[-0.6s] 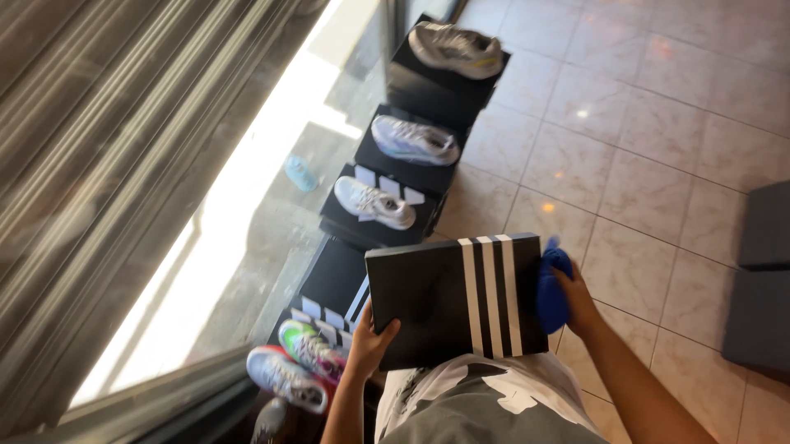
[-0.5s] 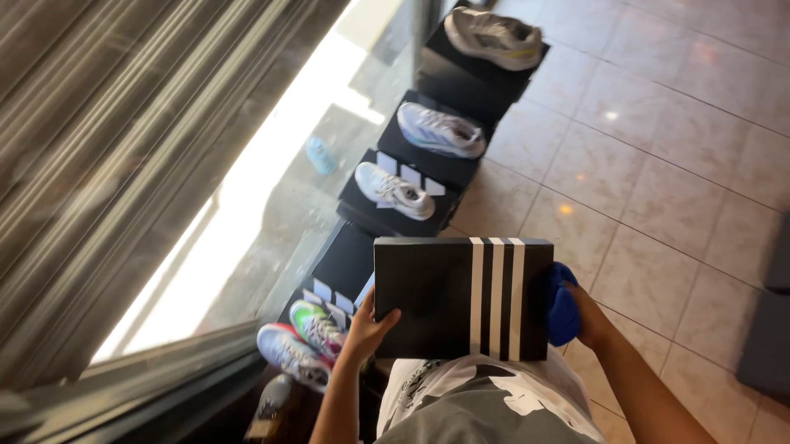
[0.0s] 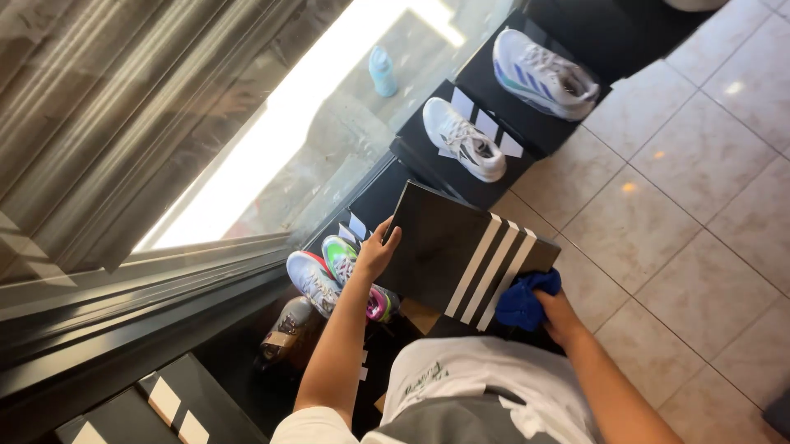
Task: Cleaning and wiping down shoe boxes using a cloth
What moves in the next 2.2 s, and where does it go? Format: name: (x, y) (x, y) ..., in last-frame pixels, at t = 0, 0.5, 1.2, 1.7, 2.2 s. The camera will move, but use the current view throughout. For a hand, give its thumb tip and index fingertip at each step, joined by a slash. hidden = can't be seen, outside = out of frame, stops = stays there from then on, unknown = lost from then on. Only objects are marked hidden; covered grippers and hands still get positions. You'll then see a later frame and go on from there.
black shoe box with three white stripes: (467, 259) (439, 233) (411, 209) stops
blue cloth: (526, 300) (484, 284) (445, 259) (479, 274) (545, 314)
left hand: (400, 228)/(396, 218) (395, 206)/(391, 197) (399, 199)/(388, 177) (427, 214)/(417, 197) (406, 294)/(379, 290)
right hand: (526, 288)/(541, 273) (490, 273)/(498, 266) (451, 253)/(451, 252) (481, 265)/(478, 263) (549, 297)/(537, 292)

